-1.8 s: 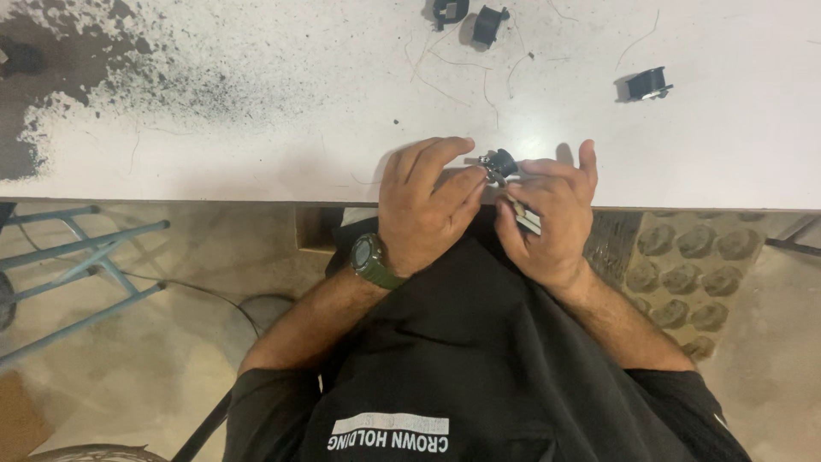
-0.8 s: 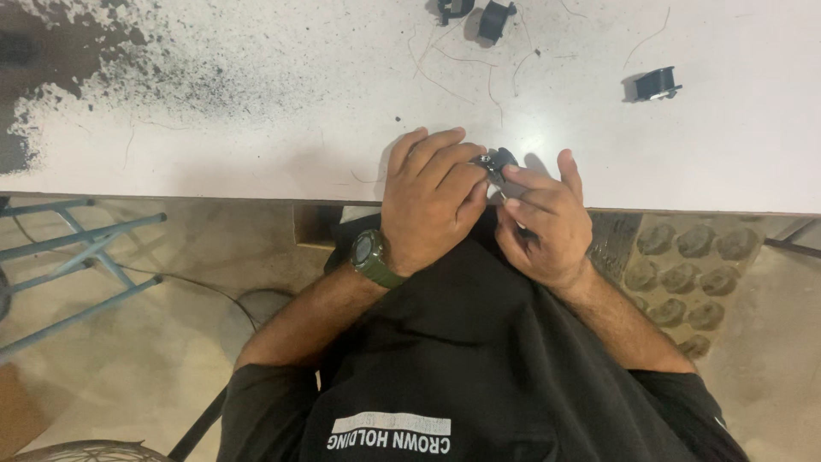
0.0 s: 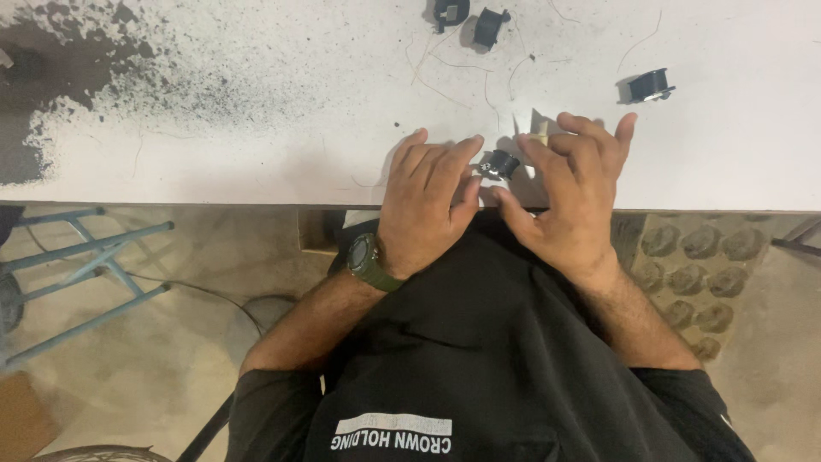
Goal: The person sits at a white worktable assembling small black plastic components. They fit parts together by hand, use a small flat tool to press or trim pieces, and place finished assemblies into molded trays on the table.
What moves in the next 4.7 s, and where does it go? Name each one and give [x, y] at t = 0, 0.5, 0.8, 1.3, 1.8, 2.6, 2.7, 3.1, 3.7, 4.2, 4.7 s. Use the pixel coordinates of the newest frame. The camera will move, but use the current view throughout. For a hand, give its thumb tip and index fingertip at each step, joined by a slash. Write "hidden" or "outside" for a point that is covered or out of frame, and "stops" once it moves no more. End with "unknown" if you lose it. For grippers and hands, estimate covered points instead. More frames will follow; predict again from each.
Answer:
small blade with taped handle: [539, 131] [525, 148] [522, 147] [525, 143] [520, 219] [588, 137] [581, 141] [526, 136] [535, 136] [528, 209] [525, 213]
black plastic coil bobbin: [499, 164] [498, 170] [497, 172] [494, 170] [501, 179] [595, 95] stops
black plastic coil bobbin: [488, 28] [488, 28] [488, 28] [488, 28] [488, 28] [494, 25] [494, 43] [496, 164] [508, 163] stops
left hand: [475, 186]/[476, 147] [472, 180]/[470, 170] [479, 185]/[483, 176] [469, 181]/[460, 175] [483, 196]/[472, 189] [504, 46]/[479, 5] [493, 60]/[485, 27] [481, 182]/[489, 148] [491, 179]/[496, 164] [488, 183]/[485, 174] [486, 187]/[487, 181]
right hand: [509, 188]/[522, 154] [494, 187]/[513, 166] [491, 187]/[511, 167] [502, 190]/[517, 168] [507, 209]/[514, 201] [583, 163]/[576, 154] [575, 168]/[562, 158] [497, 187]/[509, 152] [500, 182]/[517, 152] [519, 202]/[533, 191] [510, 195]/[518, 188]

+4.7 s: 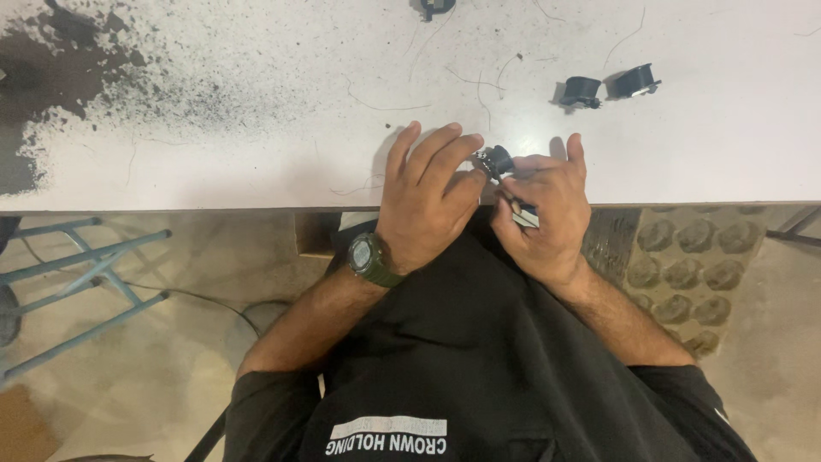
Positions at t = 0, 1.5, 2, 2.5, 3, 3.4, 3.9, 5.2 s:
small blade with taped handle: [518, 210] [514, 209] [514, 211] [512, 214] [505, 208] [509, 173] [513, 128] [515, 135]
left hand: [478, 186]/[479, 179] [475, 178]/[476, 174] [474, 177]/[471, 172] [474, 180]/[473, 172] [466, 179]/[474, 166] [463, 176]/[463, 169] [464, 170]/[469, 133] [467, 174]/[462, 165]
right hand: [503, 193]/[510, 185] [500, 193]/[508, 184] [497, 191]/[506, 185] [500, 197]/[506, 196] [496, 192]/[496, 187] [492, 194]/[488, 178] [490, 175]/[505, 137] [491, 184]/[503, 151]

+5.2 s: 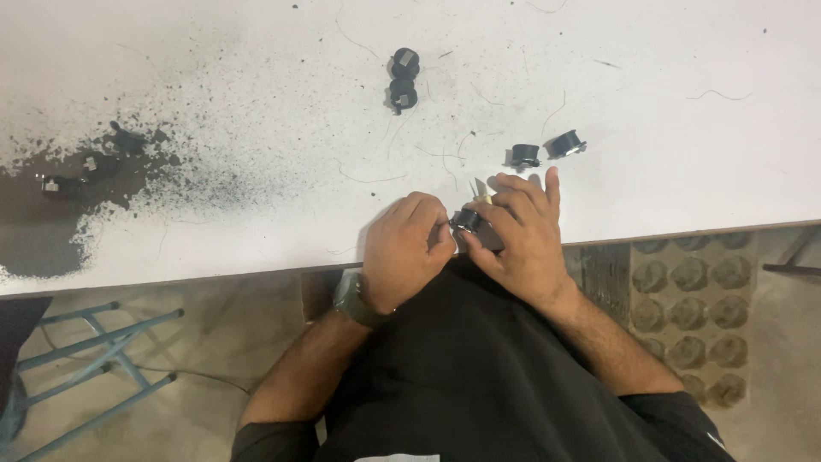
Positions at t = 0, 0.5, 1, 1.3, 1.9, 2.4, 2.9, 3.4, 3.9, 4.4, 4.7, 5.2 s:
small blade with taped handle: [482, 194] [495, 258] [498, 262] [501, 264] [519, 189] [482, 194] [488, 202] [495, 253] [498, 259] [495, 259] [494, 264] [490, 238]
black plastic coil bobbin: [467, 219] [460, 224] [459, 225] [458, 224] [520, 162] stops
black plastic coil bobbin: [403, 94] [403, 94] [403, 94] [403, 94] [402, 95] [463, 217] [470, 220] [466, 220] stops
left hand: [445, 228]/[439, 221] [456, 235]/[448, 229] [458, 237]/[448, 232] [457, 235]/[448, 231] [405, 108]/[392, 73] [444, 232]/[458, 199] [451, 238]/[458, 218] [457, 236]/[455, 224] [458, 242]/[458, 232] [456, 236]/[453, 228] [454, 238]/[451, 231] [443, 234]/[445, 213]
right hand: [468, 236]/[474, 208] [481, 250]/[490, 240] [485, 248]/[490, 243] [486, 248]/[486, 243] [527, 208]/[521, 203] [468, 239]/[477, 208] [464, 235]/[482, 216] [485, 246]/[494, 238] [483, 244]/[487, 239] [481, 245]/[485, 243] [484, 249]/[484, 249] [491, 243]/[480, 240]

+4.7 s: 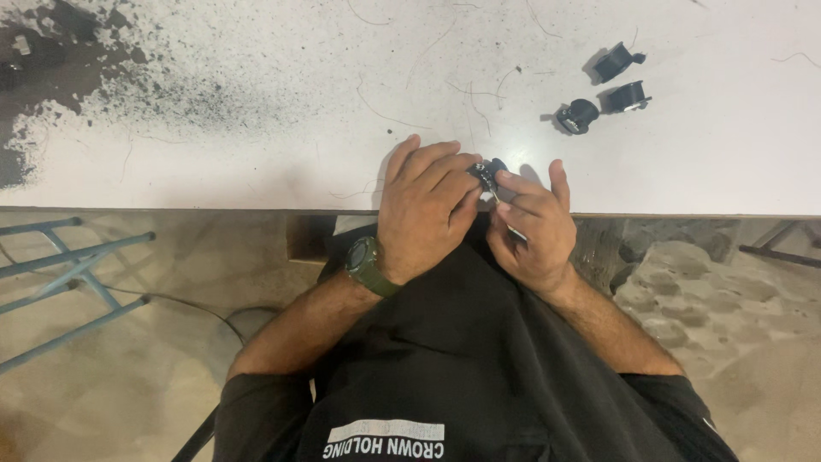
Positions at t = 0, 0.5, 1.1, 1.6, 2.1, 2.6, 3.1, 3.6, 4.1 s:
small blade with taped handle: [511, 226] [514, 197] [514, 156] [515, 155] [519, 150] [519, 224] [519, 227] [573, 141] [516, 145]
black plastic coil bobbin: [490, 173] [492, 176] [497, 181] [494, 178] [495, 177] [499, 181] [501, 182] [582, 112] [582, 111]
black plastic coil bobbin: outside outside outside outside hidden hidden hidden outside [471, 149]
left hand: [473, 192]/[470, 185] [463, 187]/[470, 163] [478, 185]/[482, 173] [478, 197]/[483, 184] [470, 186]/[465, 180] [484, 195]/[473, 187] [487, 197]/[479, 188] outside [485, 156]/[475, 132]
right hand: [501, 207]/[505, 209] [513, 202]/[505, 198] [489, 197]/[502, 171] [487, 196]/[502, 169] [494, 195]/[507, 168] [507, 211]/[514, 204] [505, 206]/[511, 202] [572, 159]/[566, 152] [486, 185]/[501, 160]

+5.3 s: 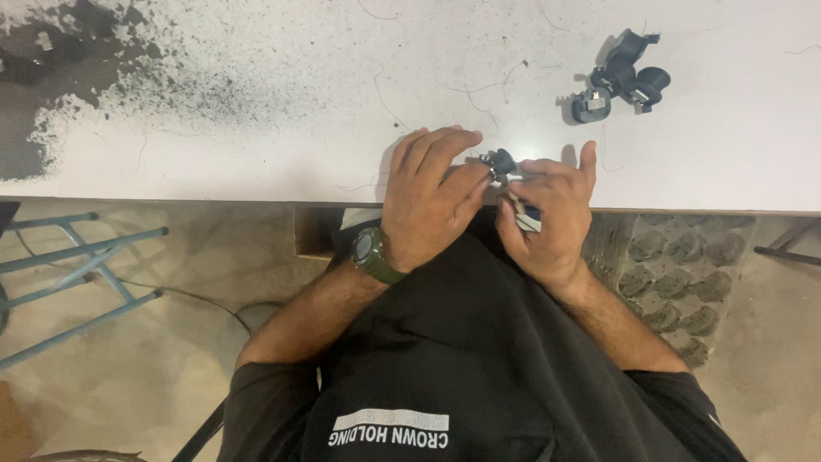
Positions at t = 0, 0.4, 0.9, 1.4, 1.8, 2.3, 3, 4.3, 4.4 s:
small blade with taped handle: [520, 209] [518, 211] [518, 211] [514, 217] [528, 168] [524, 144] [522, 148] [638, 137] [625, 138]
black plastic coil bobbin: [499, 164] [497, 164] [496, 164] [496, 166] [496, 162] [497, 168] [495, 172] [576, 129] [576, 129]
left hand: [482, 182]/[481, 168] [484, 187]/[483, 180] [480, 182]/[477, 176] [479, 183]/[480, 172] [475, 178]/[475, 147] [475, 175]/[478, 162] [474, 173]/[470, 166] [483, 169]/[479, 165] [466, 160]/[463, 155]
right hand: [506, 197]/[515, 190] [504, 193]/[511, 185] [504, 197]/[512, 191] [506, 192]/[507, 196] [523, 187]/[517, 178] [494, 184]/[512, 162] [494, 189]/[511, 164] [612, 145]/[636, 132] [610, 137]/[632, 127]

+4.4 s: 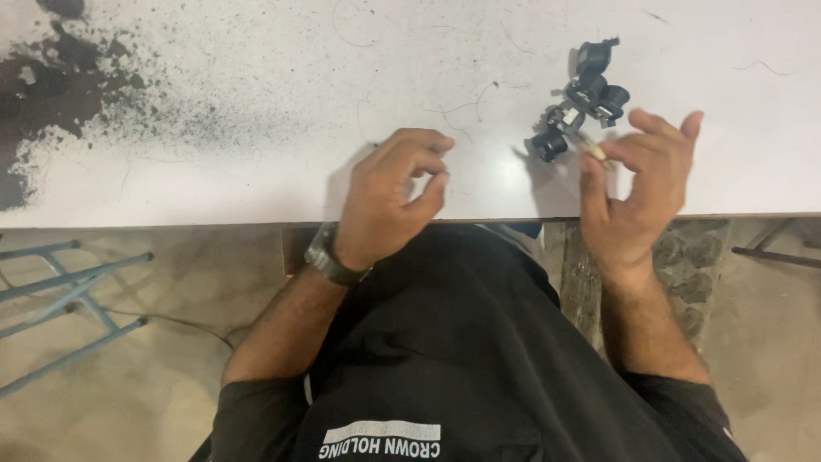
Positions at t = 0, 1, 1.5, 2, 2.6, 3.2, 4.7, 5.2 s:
small blade with taped handle: [593, 150] outside [294, 264] [438, 163] [572, 130] [558, 145] [518, 166] [498, 226]
black plastic coil bobbin: hidden hidden hidden hidden [445, 125] [434, 133] [471, 185] [465, 185]
left hand: [444, 176]/[441, 171] [156, 212]/[140, 213] [152, 233]/[131, 229] outside [471, 158]/[478, 79] [439, 151]/[435, 113] [454, 206]/[454, 197] [450, 211]/[450, 202]
right hand: [579, 150]/[599, 140] outside [296, 274]/[299, 263] [441, 171]/[436, 176] [570, 143]/[559, 142] [559, 167]/[550, 158] [490, 208]/[500, 183] [488, 221]/[496, 217]

